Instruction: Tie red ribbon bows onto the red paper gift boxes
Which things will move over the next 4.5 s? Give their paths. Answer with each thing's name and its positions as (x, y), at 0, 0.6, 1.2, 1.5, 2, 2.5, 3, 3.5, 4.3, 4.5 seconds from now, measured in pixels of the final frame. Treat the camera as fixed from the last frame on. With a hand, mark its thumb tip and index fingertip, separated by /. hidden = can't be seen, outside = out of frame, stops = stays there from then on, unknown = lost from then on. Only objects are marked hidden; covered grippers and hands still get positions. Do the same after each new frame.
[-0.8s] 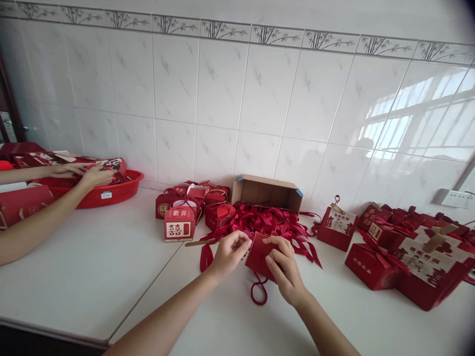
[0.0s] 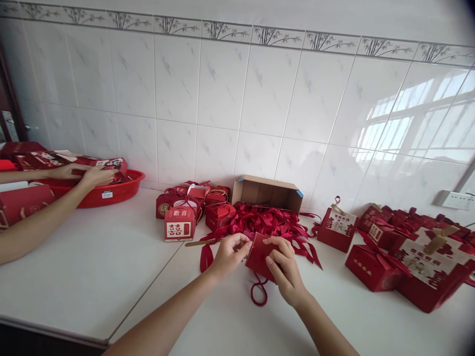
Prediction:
red paper gift box with cord handles: (262, 256) (262, 254) (266, 248) (270, 248) (263, 262) (265, 261) (259, 259) (260, 254) (262, 245) (264, 247)
red satin ribbon: hidden hidden hidden hidden (275, 242) (266, 236) (261, 235) (295, 208) (300, 185) (295, 188)
left hand: (253, 242)/(250, 247) (249, 238)/(246, 246) (234, 240)/(234, 243) (221, 237)/(221, 239) (229, 230)/(227, 239) (245, 244)/(244, 252) (243, 232)/(248, 225) (253, 194)/(255, 203) (258, 186)/(256, 193) (259, 182)/(258, 190)
right hand: (270, 257)/(271, 270) (264, 262)/(266, 261) (265, 255)/(272, 232) (271, 249)/(278, 230) (272, 246)/(282, 232) (285, 238)/(291, 257) (282, 239)/(275, 246) (289, 202)/(284, 211) (292, 186)/(289, 188) (294, 184)/(289, 187)

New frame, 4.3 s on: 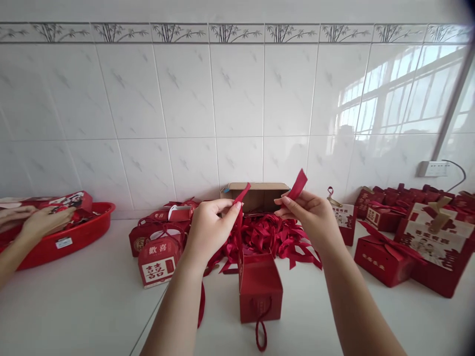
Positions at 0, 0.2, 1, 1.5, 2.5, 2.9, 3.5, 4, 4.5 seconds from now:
red paper gift box with cord handles: (260, 288) (263, 291) (262, 305) (262, 304) (260, 307) stops
red satin ribbon: (292, 193) (287, 198) (287, 199) (286, 199) (283, 202) (282, 202) (281, 200) (261, 215) (252, 229)
left hand: (242, 204)/(243, 211) (242, 200)/(244, 208) (244, 201)/(244, 212) (240, 201)/(238, 220) (237, 195)/(247, 205) (241, 200)/(241, 207) (246, 198)/(250, 209) (266, 218)/(267, 224) (258, 212)/(263, 233)
right hand: (283, 197)/(280, 198) (286, 194)/(280, 197) (288, 196)/(282, 195) (287, 196)/(279, 197) (284, 199)/(277, 204) (284, 199)/(277, 199) (281, 199)/(273, 202) (269, 215)/(253, 212) (269, 224)/(251, 224)

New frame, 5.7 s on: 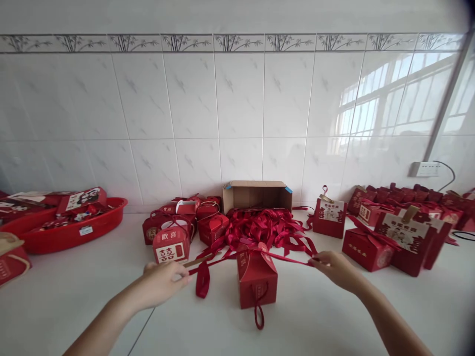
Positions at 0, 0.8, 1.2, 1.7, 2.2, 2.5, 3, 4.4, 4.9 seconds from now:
red satin ribbon: (256, 249) (257, 251) (256, 253) (256, 255) (256, 256) (256, 256) (255, 256) (257, 257) (251, 258)
left hand: (192, 272)/(187, 277) (247, 256)/(239, 254) (241, 257)/(229, 259) (240, 259)/(222, 262) (238, 255)/(221, 265) (237, 257)/(219, 264) (249, 258)/(246, 255) (240, 251)/(226, 264) (227, 265)/(220, 273)
right hand: (309, 255)/(311, 262) (277, 255)/(287, 265) (277, 248)/(293, 259) (278, 246)/(295, 258) (276, 251)/(297, 258) (277, 251)/(298, 259) (270, 251)/(284, 261) (277, 251)/(298, 256) (279, 249)/(297, 251)

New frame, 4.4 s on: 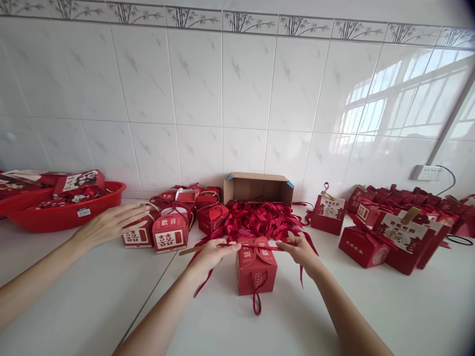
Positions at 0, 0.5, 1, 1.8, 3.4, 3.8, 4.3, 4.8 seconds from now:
red paper gift box with cord handles: (256, 268) (252, 266) (254, 266) (256, 283) (243, 268) (241, 263) (333, 231) (330, 231)
red satin ribbon: (255, 247) (249, 248) (253, 243) (258, 256) (243, 247) (333, 219) stops
red paper gift box with cord handles: (171, 232) (171, 232) (171, 232) (171, 232) (171, 232) (171, 232) (171, 232) (176, 222)
left hand: (239, 240)/(224, 253) (226, 254)/(218, 261) (243, 239)/(248, 245) (252, 260)/(266, 261) (230, 234)/(226, 242) (231, 242)/(230, 243) (233, 244)/(230, 245) (199, 224)/(182, 214)
right hand: (276, 243)/(296, 249) (278, 241)/(296, 244) (277, 235)/(280, 245) (263, 265)/(266, 263) (270, 254)/(273, 251) (251, 288)/(251, 243) (296, 230)/(318, 222) (273, 257)/(274, 240)

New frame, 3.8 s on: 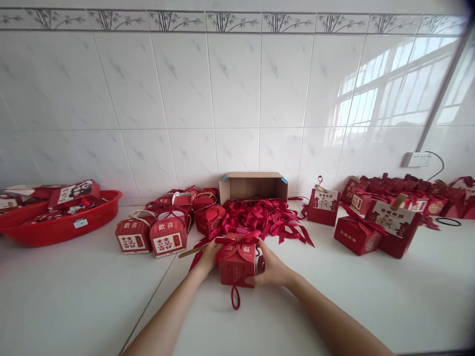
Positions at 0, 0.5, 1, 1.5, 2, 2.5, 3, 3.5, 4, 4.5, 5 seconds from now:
red paper gift box with cord handles: (237, 260) (326, 223) stops
red paper gift box with cord handles: (168, 235) (168, 235) (172, 226) (168, 226) (242, 252) (242, 247) stops
red satin ribbon: hidden hidden hidden (276, 245) (278, 243) (279, 235) (261, 265) (263, 265) (252, 250) (249, 227) (254, 247)
left hand: (228, 241)/(227, 242) (230, 243)/(228, 244) (195, 226)/(177, 217) (185, 226)/(153, 223) (239, 265)/(239, 231) (231, 253)/(240, 258) (250, 263)/(255, 250) (252, 265)/(255, 261) (227, 241)/(231, 249) unknown
right hand: (249, 284)/(248, 240) (291, 224)/(312, 216) (271, 252)/(271, 236) (278, 255)/(270, 245) (282, 252)/(273, 245) (274, 232)/(273, 233) (265, 272)/(262, 258) (262, 258)/(262, 251) (276, 249)/(273, 247) (306, 226)/(307, 215) (307, 219)/(305, 221)

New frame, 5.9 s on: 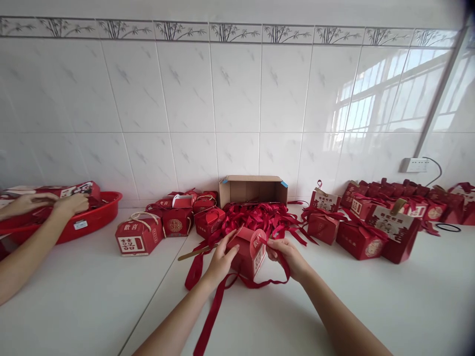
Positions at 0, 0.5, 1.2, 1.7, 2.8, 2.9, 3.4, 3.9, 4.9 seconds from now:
red paper gift box with cord handles: (248, 253) (250, 254) (251, 256) (258, 267) (260, 274) (260, 275) (259, 280) (255, 296) (252, 261)
red satin ribbon: (251, 284) (251, 286) (251, 288) (253, 303) (254, 312) (255, 313) (258, 319) (265, 341) (277, 282)
left hand: (237, 244)/(238, 229) (240, 246)/(240, 230) (245, 250)/(245, 232) (247, 251)/(248, 235) (250, 259)/(254, 244) (250, 260)/(255, 245) (247, 261)/(247, 263) (247, 254)/(244, 263) (231, 241)/(232, 248)
right hand: (268, 241)/(278, 259) (268, 241)/(278, 259) (265, 243)/(270, 239) (263, 248)/(258, 240) (270, 236)/(254, 245) (269, 237)/(255, 245) (266, 243)/(253, 248) (262, 259)/(251, 267) (267, 236)/(272, 230)

